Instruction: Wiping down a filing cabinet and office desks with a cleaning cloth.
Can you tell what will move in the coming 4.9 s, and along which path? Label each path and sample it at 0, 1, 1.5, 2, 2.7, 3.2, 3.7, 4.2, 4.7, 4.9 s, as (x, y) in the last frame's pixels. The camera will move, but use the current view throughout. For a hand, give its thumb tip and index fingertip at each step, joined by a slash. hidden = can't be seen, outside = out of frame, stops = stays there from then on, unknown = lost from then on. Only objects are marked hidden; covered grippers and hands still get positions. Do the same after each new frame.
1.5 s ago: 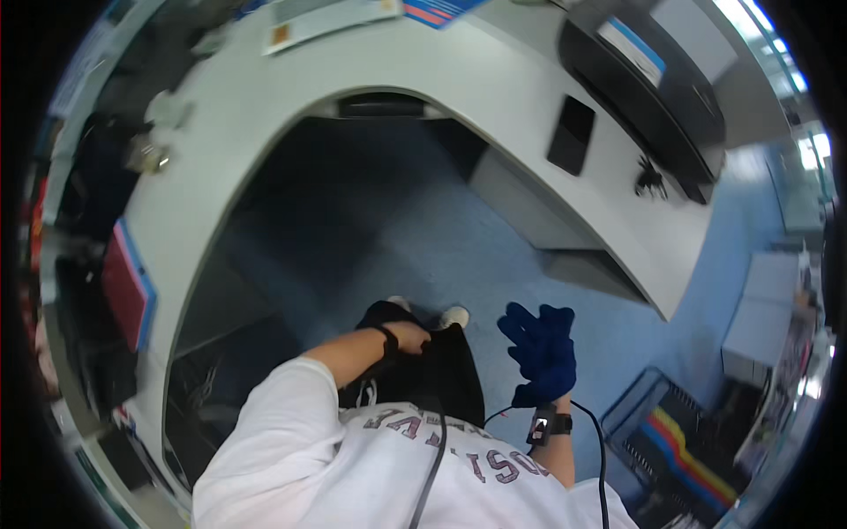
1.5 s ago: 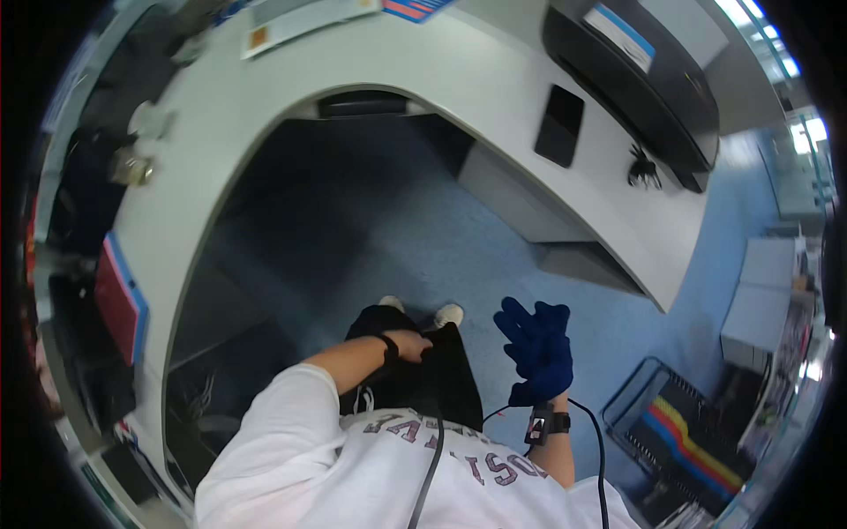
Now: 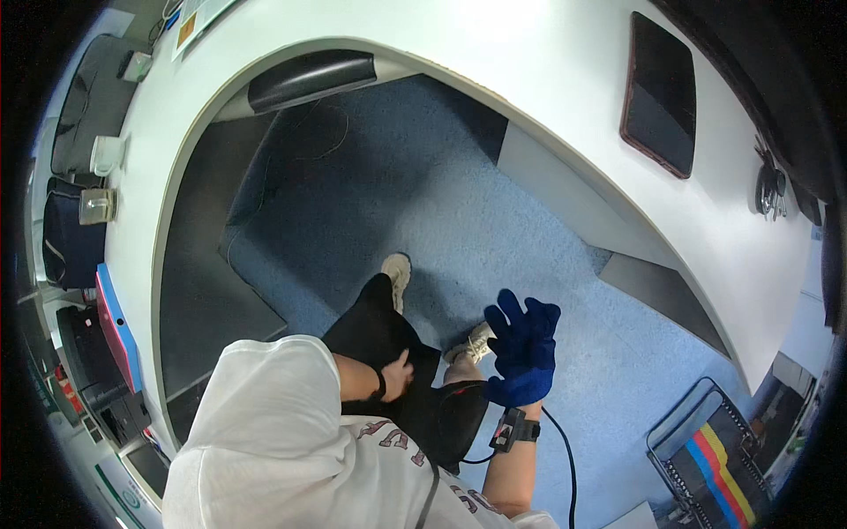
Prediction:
blue cleaning cloth: (524, 345) (547, 349) (584, 298) (650, 221) (647, 222) (609, 180) (493, 93) (612, 157) (711, 262) (654, 220)
left hand: (386, 390)/(396, 380) (365, 372)/(358, 364) (404, 370)/(409, 361) (453, 283)/(463, 271) (452, 274)/(459, 264) (453, 278)/(460, 271) (455, 284)/(463, 274) (449, 273)/(458, 264) (453, 280)/(463, 270) (453, 283)/(463, 274)
right hand: (556, 330)/(541, 300) (584, 336)/(569, 309) (613, 291)/(615, 272) (620, 168)/(648, 168) (645, 189)/(672, 193) (589, 136)/(610, 129) (468, 84)/(472, 63) (615, 162)/(630, 152) (710, 253)/(713, 252) (626, 181)/(655, 179)

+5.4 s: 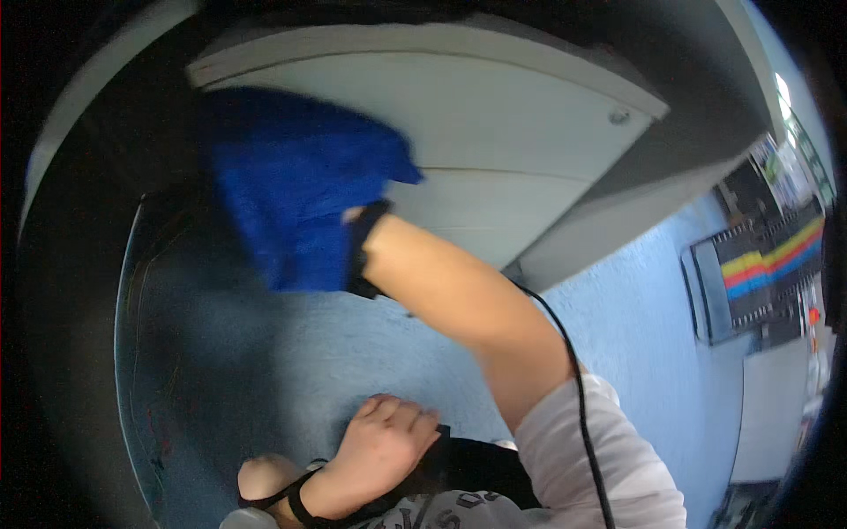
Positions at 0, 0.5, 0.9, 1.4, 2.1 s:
blue cleaning cloth: (299, 180) (443, 201) (567, 209) (371, 220) (454, 201)
left hand: (430, 439)/(433, 420) (399, 448)/(401, 424) (398, 448)/(402, 421) (409, 459)/(412, 432) (353, 467)/(354, 437)
right hand: (264, 191)/(262, 143) (422, 196)/(436, 159) (514, 181)/(532, 174) (308, 212)/(311, 187) (439, 194)/(447, 181)

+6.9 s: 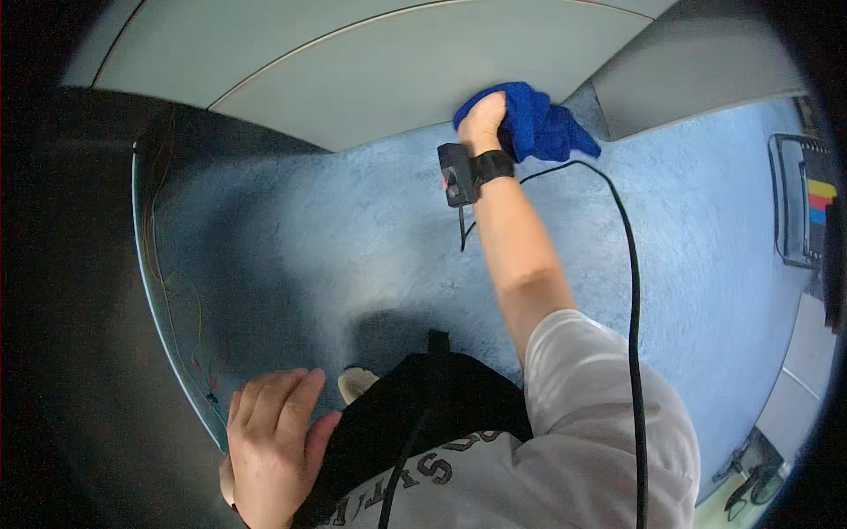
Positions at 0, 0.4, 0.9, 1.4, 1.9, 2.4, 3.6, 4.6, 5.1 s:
blue cleaning cloth: (529, 119) (408, 129) (515, 189) (631, 148) (610, 98) (640, 216) (330, 257) (574, 85) (581, 107)
deep grey cabinet drawer: (426, 69) (426, 69) (426, 69) (438, 59) (426, 76) (468, 199) (476, 199) (490, 222) (493, 224)
left hand: (321, 416)/(311, 374) (334, 410)/(320, 372) (275, 212)/(263, 175) (254, 94)/(252, 81) (264, 120)/(247, 104) (280, 251)/(269, 236) (217, 247)/(256, 225) (472, 274)/(500, 206) unknown
right hand: (496, 85)/(483, 72) (382, 116)/(367, 109) (542, 78)/(523, 111) (633, 82)/(623, 84) (608, 65)/(605, 45) (651, 204)/(647, 174) (364, 281)/(361, 273) (589, 103)/(585, 93) (596, 127)/(583, 113)

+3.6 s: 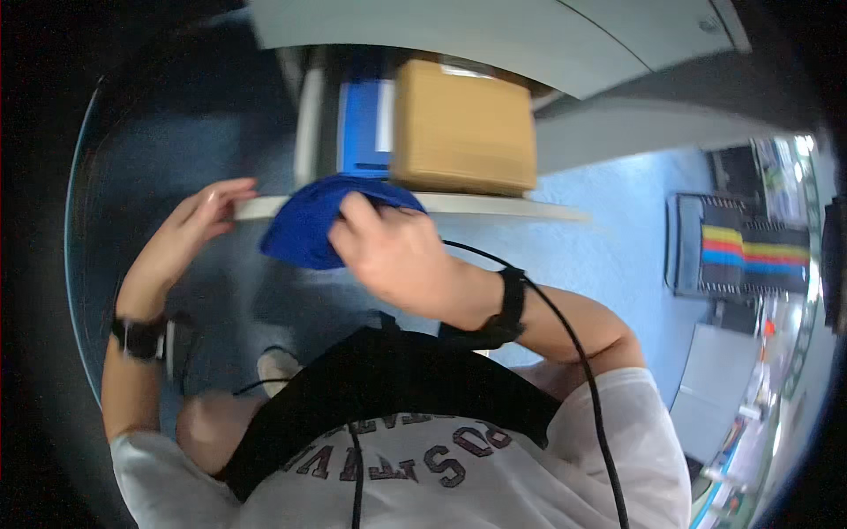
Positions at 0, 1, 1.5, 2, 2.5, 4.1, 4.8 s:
blue cleaning cloth: (324, 220) (509, 133) (511, 149) (564, 220) (601, 251) (300, 165) (349, 85)
deep grey cabinet drawer: (417, 206) (469, 222) (464, 221) (460, 221) (432, 241) (400, 228) (410, 232)
left hand: (214, 188)/(242, 184) (431, 249)/(466, 197) unknown
right hand: (349, 244)/(350, 236) (517, 147)/(515, 140) (519, 165)/(511, 154) (576, 202)/(563, 203) (709, 240)/(680, 168) (450, 241)/(464, 198) (456, 242)/(461, 201)

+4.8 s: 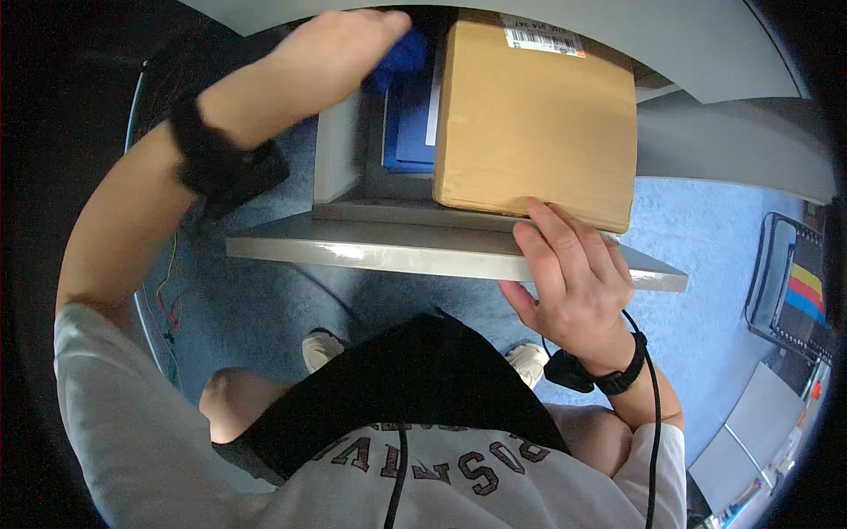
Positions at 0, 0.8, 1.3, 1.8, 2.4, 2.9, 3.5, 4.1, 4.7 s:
blue cleaning cloth: (400, 56) (389, 92) (361, 172) (266, 312) (345, 275) (339, 273) (235, 65) (206, 330) outside
deep grey cabinet drawer: (457, 258) (471, 263) (481, 252) (496, 227) (478, 132) (487, 77) (517, 86) hidden hidden
shallow grey cabinet drawer: outside outside outside outside outside outside outside (521, 277) (622, 510)
left hand: (349, 60)/(386, 33) (353, 116)/(350, 82) (361, 194)/(343, 149) (250, 366)/(271, 290) (385, 293)/(384, 245) (370, 282)/(370, 209) (226, 4)/(244, 2) (207, 343)/(186, 229) outside/(585, 485)
right hand: (517, 269)/(528, 223) (524, 260)/(524, 232) (520, 253)/(532, 219) (510, 229)/(527, 183) (514, 126)/(517, 117) (532, 61)/(518, 41) (705, 59)/(717, 48) (689, 271)/(728, 247) outside

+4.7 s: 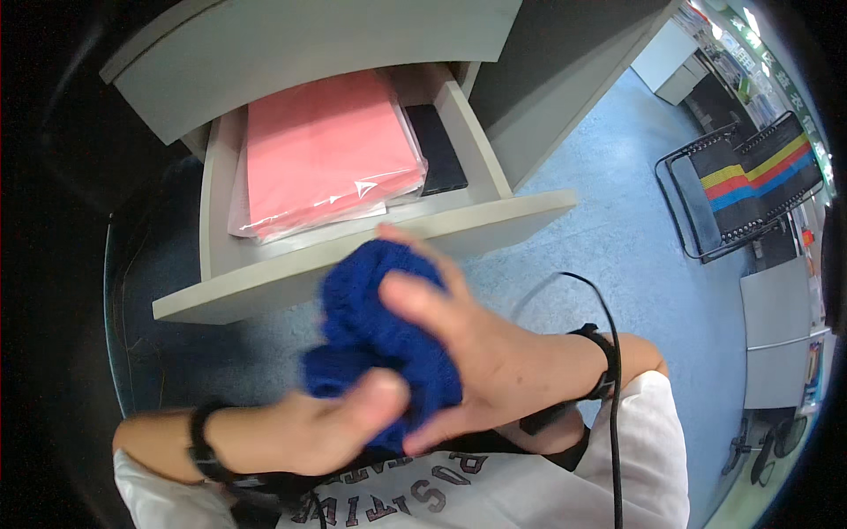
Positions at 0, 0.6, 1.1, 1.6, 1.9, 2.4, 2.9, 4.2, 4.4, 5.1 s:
blue cleaning cloth: (384, 337) (534, 113) (446, 95) (499, 191) (498, 189) (494, 188) (492, 188) (493, 186) (492, 184) (469, 203)
shallow grey cabinet drawer: (371, 258) (377, 254) (404, 282) (386, 295) (377, 284) stops
plastic-wrapped pack of pink paper: (324, 152) (324, 152) (324, 152) (324, 152) (324, 152) (325, 145) (328, 146) (323, 142) (318, 133) (310, 128)
left hand: (377, 372)/(400, 305) (348, 282)/(345, 223) (356, 296)/(345, 249) (351, 307)/(336, 273) (296, 272)/(297, 221) (340, 234)/(412, 203) (342, 219)/(402, 173) (407, 198)/(402, 188) (393, 182)/(388, 172) (391, 152)/(388, 145)
right hand: (429, 437)/(387, 282) (543, 122)/(538, 66) (466, 103)/(445, 73) (533, 213)/(507, 199) (531, 214)/(504, 199) (523, 211)/(497, 190) (518, 212)/(496, 189) (515, 205)/(498, 183) (515, 203)/(496, 179) (449, 205)/(438, 183)

